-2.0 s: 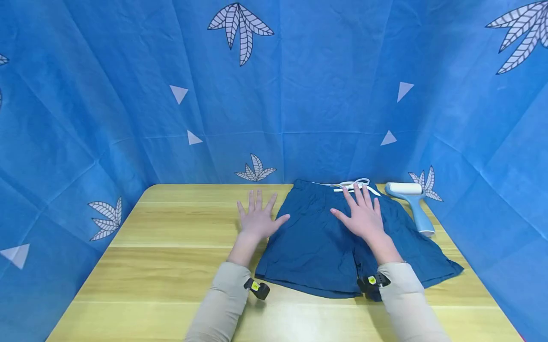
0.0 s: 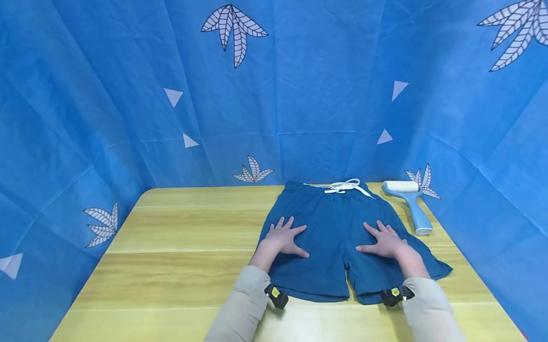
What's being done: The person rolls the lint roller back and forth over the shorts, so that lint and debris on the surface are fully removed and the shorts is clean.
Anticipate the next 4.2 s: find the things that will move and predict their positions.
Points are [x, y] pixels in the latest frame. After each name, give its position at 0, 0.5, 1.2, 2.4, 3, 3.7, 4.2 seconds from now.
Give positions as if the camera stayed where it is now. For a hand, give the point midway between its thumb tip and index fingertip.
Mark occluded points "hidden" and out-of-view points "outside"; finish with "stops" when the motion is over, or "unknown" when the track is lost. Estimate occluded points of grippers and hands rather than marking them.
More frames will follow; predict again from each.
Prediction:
dark blue shorts with white drawstring: [337, 237] [320, 239] [294, 241] [280, 248] stops
right hand: [362, 236] [344, 236] [317, 237] [320, 235] [380, 202] [417, 208] [414, 211]

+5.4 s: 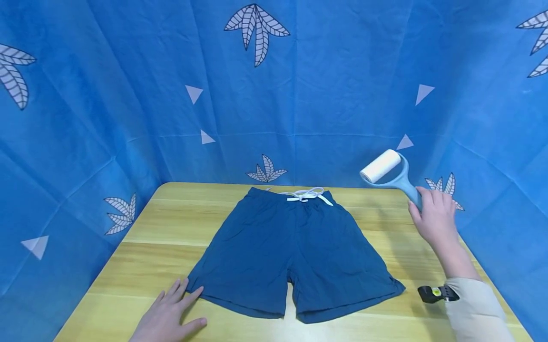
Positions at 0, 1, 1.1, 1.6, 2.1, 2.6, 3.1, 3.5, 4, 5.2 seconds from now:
light blue lint roller with white head: [402, 182] [291, 201] [283, 205] [242, 223] [222, 248] [224, 248] [266, 227] [290, 215] [276, 198] [237, 233]
right hand: [414, 195] [308, 203] [299, 205] [258, 216] [237, 238] [238, 240] [279, 222] [301, 213] [290, 196] [251, 228]

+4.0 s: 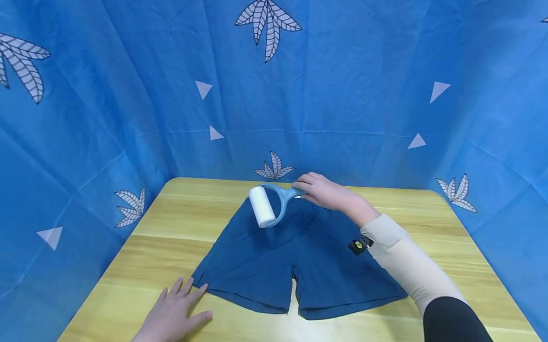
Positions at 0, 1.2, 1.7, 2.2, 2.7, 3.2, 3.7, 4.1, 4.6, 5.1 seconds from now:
light blue lint roller with white head: [284, 196] [244, 230] [285, 213] [315, 204] [306, 184] [265, 198] [250, 212] [262, 208] [302, 198] [332, 194]
right hand: [298, 193] [259, 225] [298, 211] [328, 202] [318, 185] [277, 193] [262, 206] [273, 205] [313, 196] [345, 193]

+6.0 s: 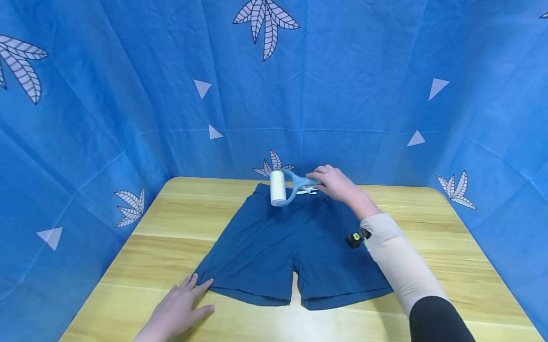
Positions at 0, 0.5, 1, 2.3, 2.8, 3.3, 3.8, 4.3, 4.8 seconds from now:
light blue lint roller with white head: [298, 181] [273, 193] [292, 196] [385, 205] [401, 204] [361, 191] [303, 201] [287, 215] [307, 219]
right hand: [312, 182] [286, 194] [304, 197] [399, 208] [414, 207] [375, 193] [317, 199] [301, 215] [320, 220]

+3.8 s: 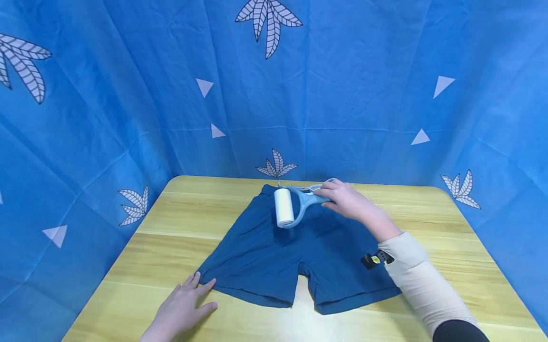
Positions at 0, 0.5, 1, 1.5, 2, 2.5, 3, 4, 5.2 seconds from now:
light blue lint roller with white head: [306, 200] [289, 214] [309, 219] [356, 224] [409, 231] [417, 220] [361, 222] [291, 247] [368, 251]
right hand: [320, 199] [303, 214] [323, 219] [369, 225] [424, 233] [432, 223] [374, 222] [304, 246] [380, 252]

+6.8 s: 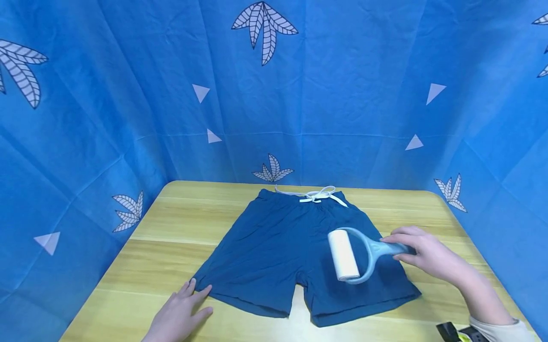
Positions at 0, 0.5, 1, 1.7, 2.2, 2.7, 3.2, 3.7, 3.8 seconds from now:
light blue lint roller with white head: [375, 249] [342, 274] [397, 275] [465, 292] [458, 259] [452, 227] [436, 211] [427, 211] [426, 211]
right hand: [388, 250] [356, 272] [408, 276] [481, 297] unknown

